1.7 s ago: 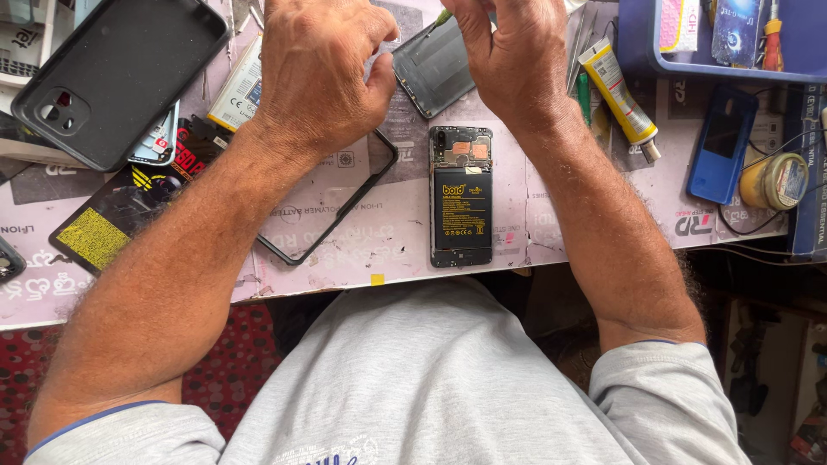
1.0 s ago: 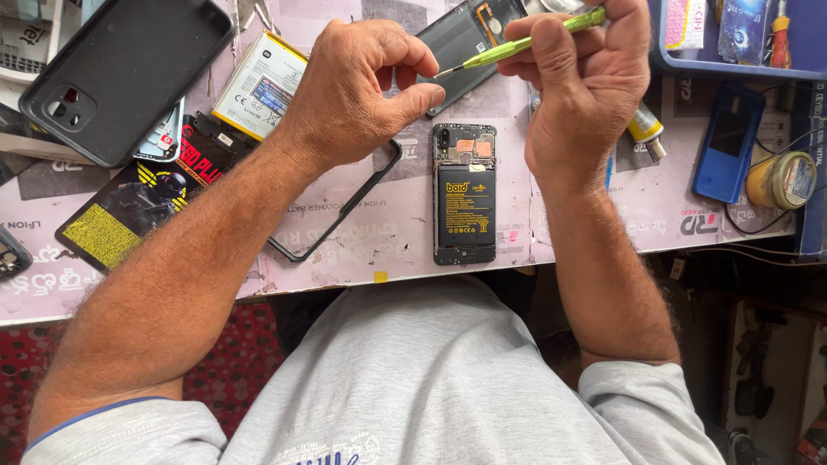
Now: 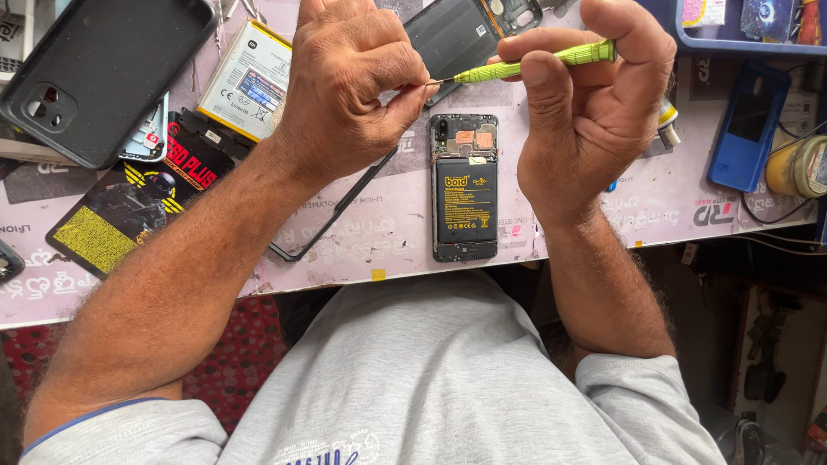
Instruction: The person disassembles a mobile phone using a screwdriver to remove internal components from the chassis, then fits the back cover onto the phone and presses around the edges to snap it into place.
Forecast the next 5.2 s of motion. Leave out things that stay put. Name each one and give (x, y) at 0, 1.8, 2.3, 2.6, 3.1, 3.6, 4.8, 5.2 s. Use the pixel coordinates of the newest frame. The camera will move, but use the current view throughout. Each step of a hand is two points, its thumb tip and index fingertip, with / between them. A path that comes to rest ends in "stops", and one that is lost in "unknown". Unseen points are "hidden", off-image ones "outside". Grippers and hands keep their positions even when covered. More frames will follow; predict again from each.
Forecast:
lime green precision screwdriver: (527, 66) hidden hidden hidden (519, 130) (541, 117) (557, 126) (552, 122)

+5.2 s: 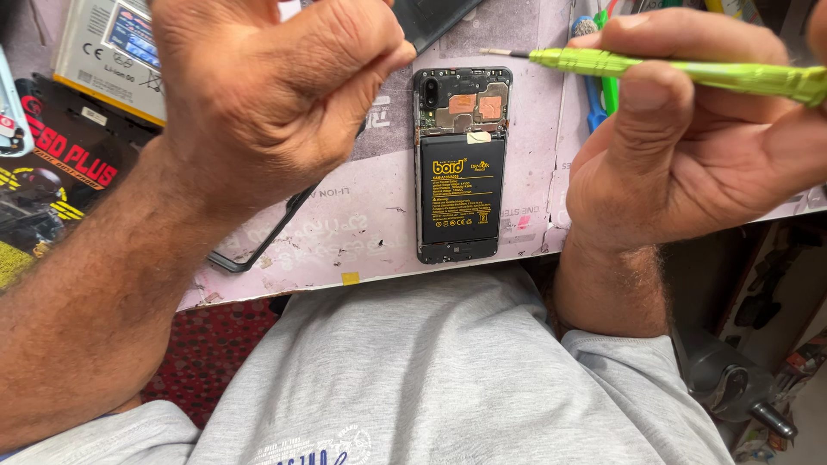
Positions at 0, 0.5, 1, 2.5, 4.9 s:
lime green precision screwdriver: (665, 71) (561, 122) (590, 111) (571, 100) (613, 226)
left hand: (372, 91)/(359, 93) (411, 110)/(384, 121) (425, 131)/(388, 126) (404, 117)/(384, 125) (420, 189)/(416, 113)
right hand: (649, 83)/(795, 30) (570, 142)/(694, 72) (599, 127)/(733, 39) (568, 109)/(699, 33) (617, 240)/(698, 195)

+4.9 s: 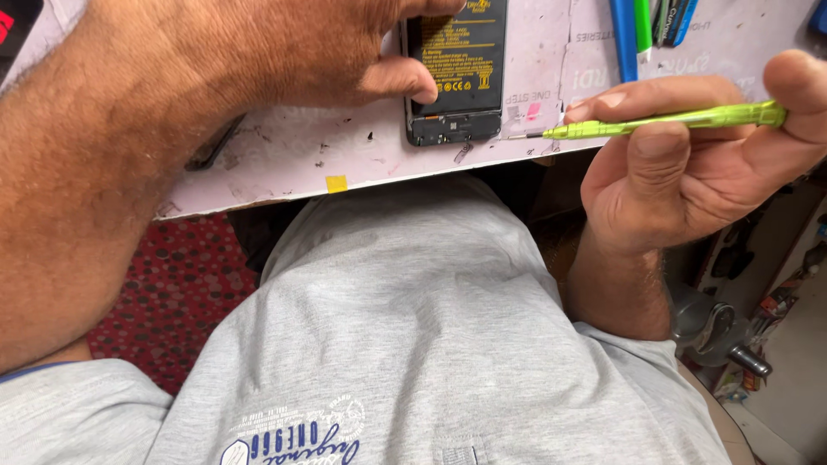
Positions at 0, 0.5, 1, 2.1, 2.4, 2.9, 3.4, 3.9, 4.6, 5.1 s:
lime green precision screwdriver: (653, 124) (618, 135) (619, 107) (627, 101) (619, 99) (608, 90) (626, 111) (621, 121) (633, 115) (605, 118)
phone body with black and yellow battery: (457, 32) (457, 32) (457, 32) (457, 32) (457, 32) (473, 27) (460, 22) (454, 21) (443, 24) (453, 10)
right hand: (657, 139)/(761, 73) (624, 155)/(735, 88) (645, 112)/(751, 46) (660, 95)/(765, 19) (654, 93)/(747, 20) (644, 89)/(729, 17) (648, 127)/(747, 70) (634, 137)/(745, 82) (653, 131)/(767, 69) (614, 137)/(725, 83)

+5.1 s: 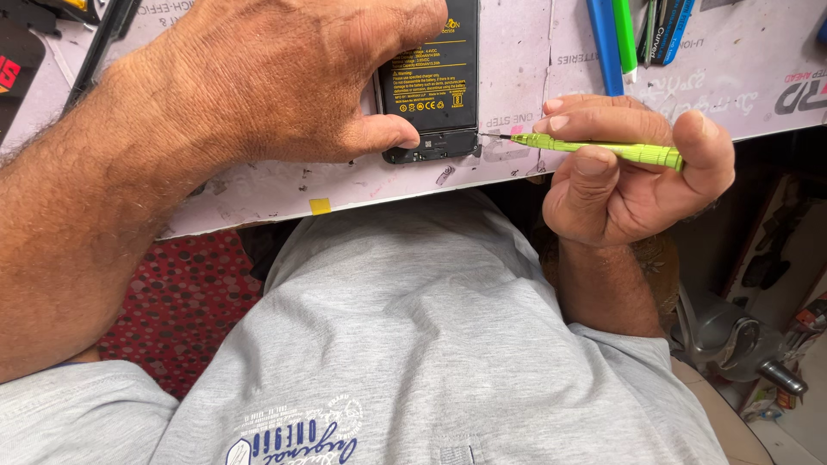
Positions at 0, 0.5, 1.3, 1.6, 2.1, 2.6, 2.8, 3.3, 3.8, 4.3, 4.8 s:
lime green precision screwdriver: (588, 147) (580, 148) (534, 162) (520, 157) (531, 163) (543, 164) (526, 165) (527, 165) (524, 167) (533, 163) (537, 160)
left hand: (402, 137)/(429, 16) (400, 140)/(427, 22) (397, 146)/(427, 29) (396, 146)/(426, 29) (397, 143)/(429, 16) (376, 130)/(419, 38) (376, 130)/(419, 29) stops
right hand: (597, 164)/(699, 117) (586, 163)/(687, 114) (525, 186)/(573, 152) (525, 177)/(561, 142) (540, 176)/(563, 144) (540, 179)/(567, 130) (534, 186)/(559, 143) (534, 184)/(568, 139) (537, 181)/(568, 137) (545, 172)/(554, 131) (536, 176)/(562, 127)

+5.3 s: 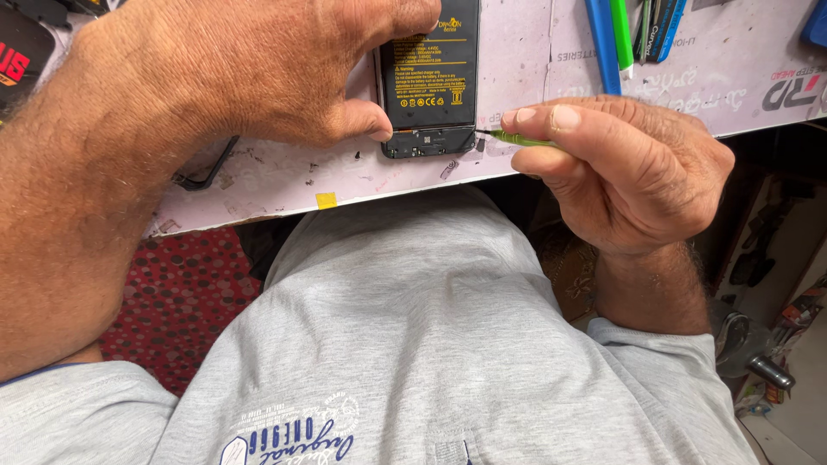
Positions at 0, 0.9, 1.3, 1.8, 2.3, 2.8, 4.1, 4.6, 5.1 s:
lime green precision screwdriver: (527, 139) (544, 132) (543, 128) (549, 124) (578, 92) hidden (599, 61) stops
phone body with black and yellow battery: (432, 46) (432, 40) (431, 46) (431, 47) (432, 56) (432, 56) outside (464, 16) (486, 18)
left hand: (377, 122)/(416, 24) (376, 120)/(408, 24) (372, 113)/(405, 21) (377, 119)/(414, 20) (376, 130)/(414, 30) (404, 46)/outside (410, 134)/(384, 73) (402, 136)/(380, 48) outside
right hand: (533, 157)/(558, 112) (550, 147)/(570, 101) (547, 139)/(577, 90) (531, 142)/(570, 77) (544, 94)/(619, 16) outside outside outside (530, 13)/outside

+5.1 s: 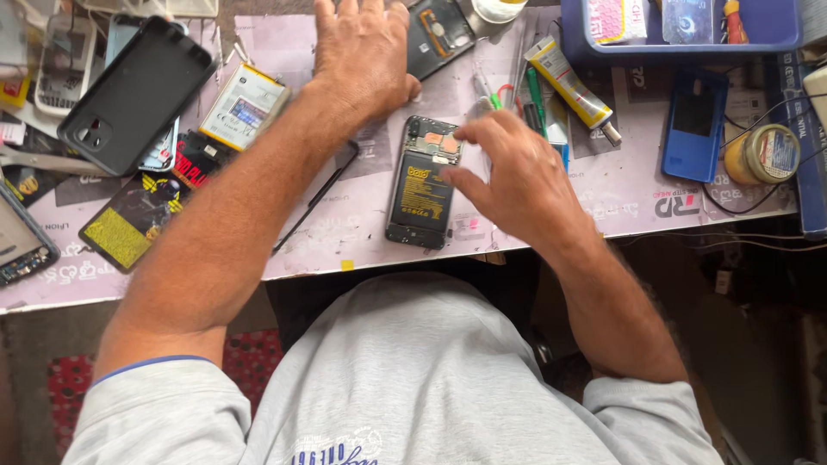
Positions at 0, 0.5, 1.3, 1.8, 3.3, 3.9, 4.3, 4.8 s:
phone body with black and yellow battery: (424, 182) (420, 201) (399, 201) (408, 196) (401, 180) (398, 183) (406, 164) (423, 169)
dark gray phone back cover: (433, 36) (398, 130) (414, 211) (424, 207) (393, 191) (386, 199) (398, 177) (420, 177)
clear phone case with black rim: (317, 187) (317, 187) (317, 187) (317, 187) (211, 184) stops
left hand: (415, 91)/(391, 13) (347, 149)/(345, 124) (418, 251)/(396, 201) (417, 260)/(371, 188) (304, 195)/(295, 177) (343, 204)/(370, 148) (379, 209)/(366, 133) (373, 221)/(366, 166)
right hand: (445, 178)/(461, 139) (435, 247)/(447, 203) (428, 190)/(456, 131) (435, 212)/(455, 163) (427, 225)/(406, 157) (430, 211)/(396, 152) (450, 187)/(416, 138) (478, 175)/(506, 161)

